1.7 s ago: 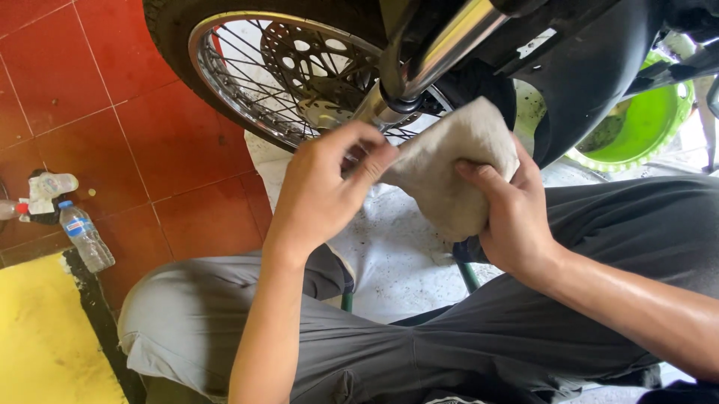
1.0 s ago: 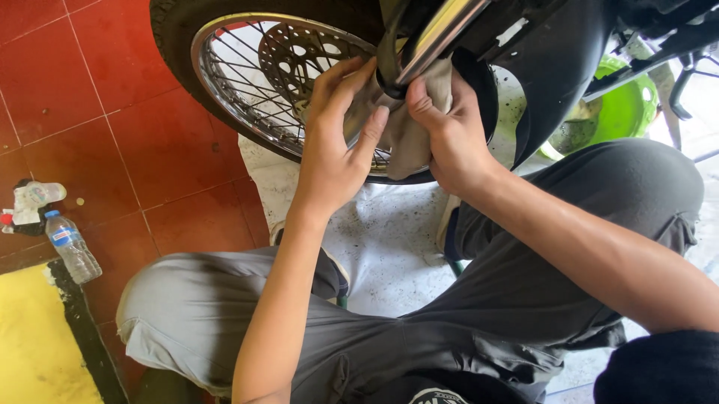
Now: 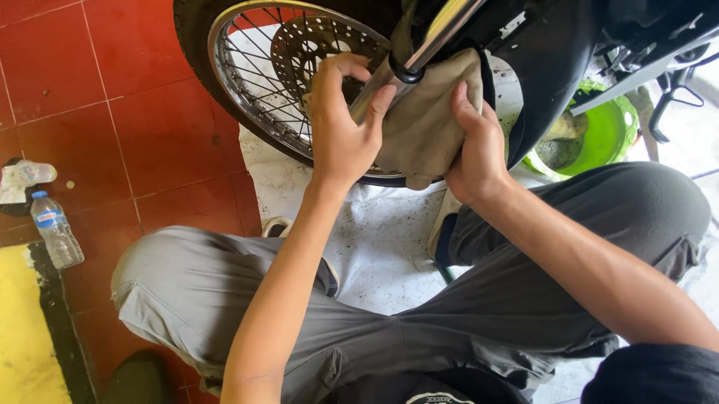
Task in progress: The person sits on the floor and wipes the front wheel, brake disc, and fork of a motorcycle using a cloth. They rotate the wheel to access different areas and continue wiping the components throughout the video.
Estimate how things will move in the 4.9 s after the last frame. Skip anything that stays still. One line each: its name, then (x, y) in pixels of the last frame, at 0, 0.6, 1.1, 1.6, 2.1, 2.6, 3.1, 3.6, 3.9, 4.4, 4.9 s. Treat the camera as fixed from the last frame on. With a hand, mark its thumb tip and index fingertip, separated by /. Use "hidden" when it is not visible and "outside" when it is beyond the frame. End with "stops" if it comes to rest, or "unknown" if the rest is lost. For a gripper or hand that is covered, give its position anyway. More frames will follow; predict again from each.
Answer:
beige cleaning cloth: (427, 121) (407, 113) (408, 106) (415, 171) (339, 152) (361, 69) (354, 73) (364, 57) (371, 53) (367, 196) (411, 176)
left hand: (395, 85)/(367, 76) (348, 91)/(366, 57) (328, 79)/(356, 61) (413, 197)/(426, 176) (315, 144)/(334, 139) (380, 93)/(388, 93) (377, 101)/(391, 105) (378, 79)/(393, 98) (393, 72)/(399, 59) (376, 174)/(395, 172) (360, 106)/(354, 127)
right hand: (464, 86)/(436, 86) (445, 51)/(405, 42) (447, 57)/(416, 59) (420, 159)/(406, 177) (413, 145)/(418, 110) (418, 124)/(432, 77) (409, 120)/(418, 70) (424, 104)/(450, 49) (431, 92)/(445, 58) (418, 137)/(366, 132) (410, 178)/(406, 159)

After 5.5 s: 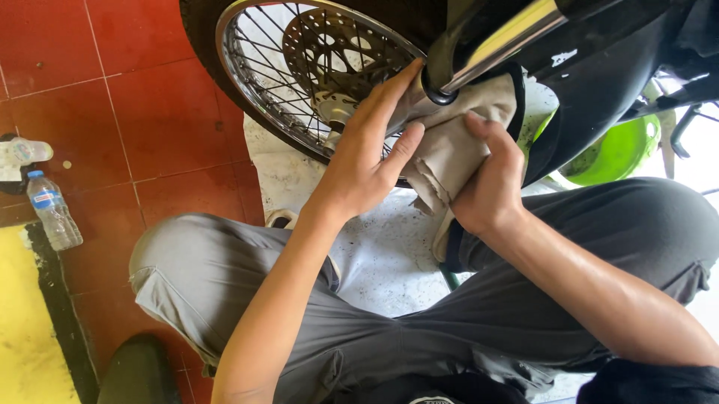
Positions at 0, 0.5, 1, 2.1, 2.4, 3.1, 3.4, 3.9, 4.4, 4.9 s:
beige cleaning cloth: (455, 140) (443, 187) (457, 146) (390, 155) (375, 152) (249, 96) (284, 60) (290, 47) (292, 63) (249, 126)
left hand: (424, 127)/(420, 63) (413, 104)/(414, 77) (372, 97)/(390, 37) (397, 178)/(387, 124) (362, 142)/(373, 130) (209, 104)/(238, 84) (236, 48)/(279, 27) (236, 38)/(277, 15) (235, 58)/(272, 35) (203, 133)/(236, 111)
right hand: (480, 119)/(449, 112) (461, 162)/(448, 166) (466, 161)/(464, 131) (384, 153)/(388, 157) (366, 147)/(372, 145) (392, 176)/(383, 163) (393, 170)/(384, 156) (396, 161)/(402, 126) (379, 100)/(395, 96) (384, 118)/(396, 101)

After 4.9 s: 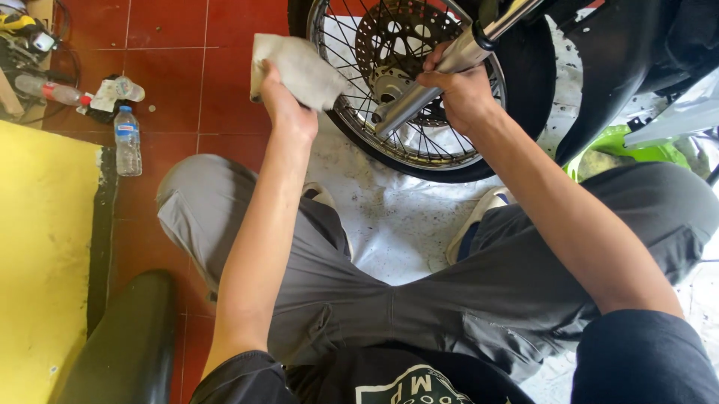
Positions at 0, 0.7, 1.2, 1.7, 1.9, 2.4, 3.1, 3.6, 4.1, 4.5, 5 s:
beige cleaning cloth: (301, 70) (398, 88) (346, 105) (365, 99) (360, 98) (355, 107) (320, 107) (317, 106) (309, 95) (328, 86) (328, 75)
left hand: (262, 63)/(292, 56) (406, 93)/(400, 120) (351, 86)/(345, 105) (373, 91)/(377, 115) (365, 99)/(363, 89) (360, 85)/(355, 99) (301, 83)/(304, 95) (281, 94)/(296, 92) (276, 84)/(294, 76) (298, 72)/(314, 65) (296, 56)/(321, 51)
right hand: (422, 80)/(435, 63) (442, 98)/(450, 78) (439, 101)/(455, 79) (435, 76)/(446, 54) (430, 79)/(441, 51) (433, 79)/(443, 56) (454, 99)/(467, 68) (450, 99)/(459, 69) (463, 88)/(467, 63) (460, 91)/(465, 65) (460, 86)/(464, 59)

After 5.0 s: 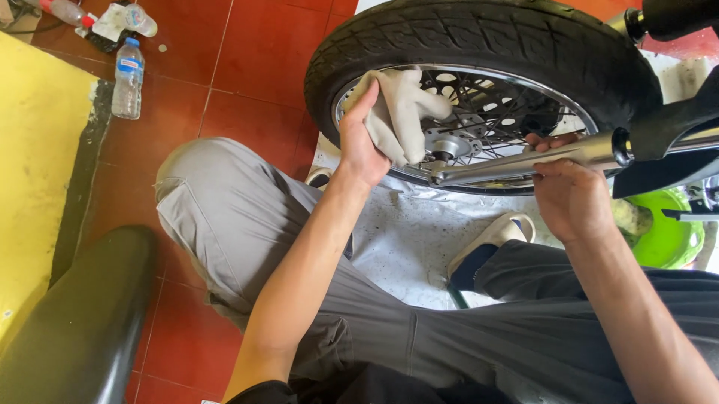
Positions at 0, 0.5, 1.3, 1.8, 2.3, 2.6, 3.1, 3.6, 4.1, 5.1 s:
beige cleaning cloth: (399, 112) (415, 114) (434, 107) (453, 154) (482, 189) (486, 200) (498, 190) (547, 216) (441, 160) (400, 164)
left hand: (370, 85)/(396, 80) (391, 89)/(416, 82) (417, 91)/(435, 82) (447, 128)/(465, 132) (490, 172)/(498, 183) (491, 181)/(504, 184) (492, 176)/(505, 163) (539, 191)/(562, 198) (418, 147)/(453, 138) (381, 164)/(390, 166)
right hand: (544, 168)/(562, 145) (542, 169)/(560, 146) (535, 161)/(545, 141) (554, 169)/(558, 126) (557, 185)/(565, 154) (566, 203)/(559, 185) (486, 277)/(491, 238) (442, 266)/(454, 259) (438, 254)/(435, 237) (496, 193)/(498, 178)

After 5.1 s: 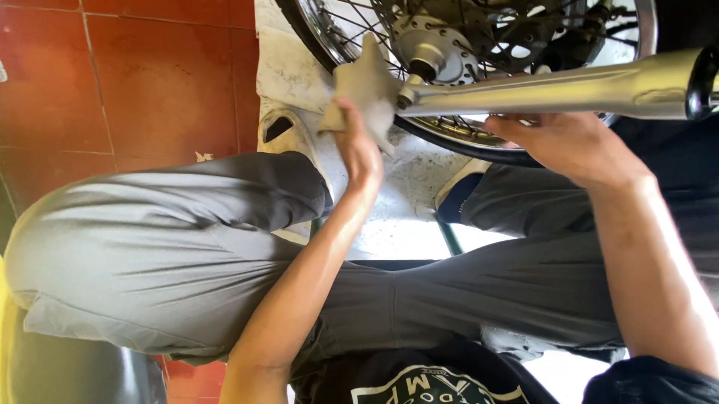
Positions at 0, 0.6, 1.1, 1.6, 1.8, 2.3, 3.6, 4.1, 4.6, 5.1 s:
beige cleaning cloth: (366, 95) (381, 117) (385, 107) (382, 120) (391, 133) (431, 216) (490, 123) (515, 135) (473, 130) (476, 100)
left hand: (339, 106)/(355, 94) (349, 103)/(372, 116) (358, 86)/(384, 93) (346, 87)/(374, 109) (383, 91)/(390, 131) (487, 189)/(423, 205) (465, 82)/(481, 38) (468, 98)/(488, 49) (461, 122)/(483, 64) (458, 103)/(480, 47)
right hand: (496, 125)/(499, 100) (472, 121)/(468, 88) (467, 115)/(467, 77) (482, 91)/(490, 68) (478, 95)/(482, 69) (487, 163)/(472, 107) (578, 74)/(549, 68) (582, 116)/(596, 84) (542, 93)/(510, 69) (525, 85)/(503, 71)

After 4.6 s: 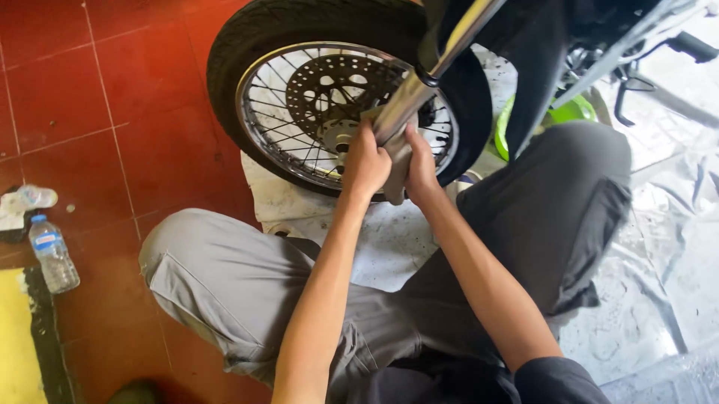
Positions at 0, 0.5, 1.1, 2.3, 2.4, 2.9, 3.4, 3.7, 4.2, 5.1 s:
beige cleaning cloth: (393, 157) (386, 141) (387, 141) (389, 131) (389, 128) (388, 123) (377, 121) (379, 119) (368, 117) (380, 133)
left hand: (377, 151)/(375, 121) (369, 142)/(367, 114) (356, 112)/(362, 104) (364, 114)/(366, 93) (371, 114)/(369, 90) (385, 121)/(365, 90) (385, 127)/(357, 98) (390, 127)/(361, 95) (384, 124)/(358, 89) (384, 128)/(369, 94)
right hand: (413, 120)/(401, 123) (412, 126)/(400, 127) (408, 124)/(390, 126) (407, 121)/(393, 117) (412, 120)/(397, 117) (413, 119)/(395, 115) (399, 125)/(387, 122) (390, 130)/(381, 129) (372, 135)/(362, 142) (384, 128)/(370, 129)

